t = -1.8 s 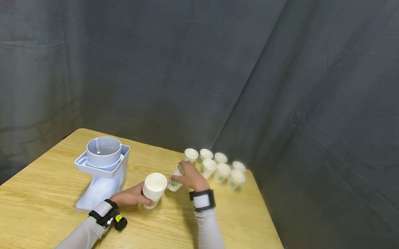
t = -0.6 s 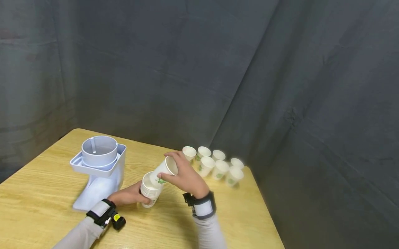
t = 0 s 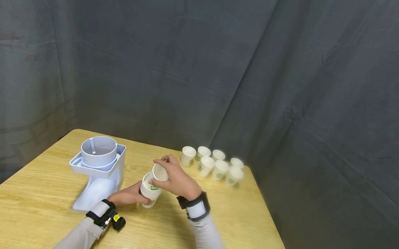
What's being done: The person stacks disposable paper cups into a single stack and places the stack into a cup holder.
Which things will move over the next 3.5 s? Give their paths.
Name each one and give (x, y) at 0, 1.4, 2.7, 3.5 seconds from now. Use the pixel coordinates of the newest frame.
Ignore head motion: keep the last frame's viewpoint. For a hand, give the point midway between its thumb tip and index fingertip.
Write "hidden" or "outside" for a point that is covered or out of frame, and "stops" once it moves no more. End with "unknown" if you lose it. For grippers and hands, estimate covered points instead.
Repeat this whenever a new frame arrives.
white paper cup with green logo: (159, 176) (152, 182) hidden hidden
right hand: (152, 173) (146, 182) (167, 158) (183, 153)

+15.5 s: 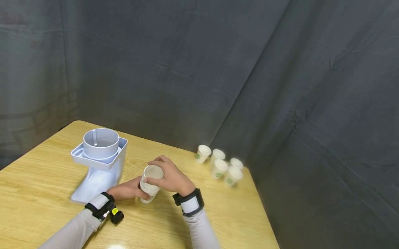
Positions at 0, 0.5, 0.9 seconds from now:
right hand: (146, 173) (168, 159) (186, 152)

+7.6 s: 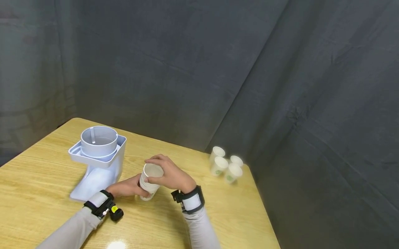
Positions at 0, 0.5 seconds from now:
right hand: (145, 172) (173, 157)

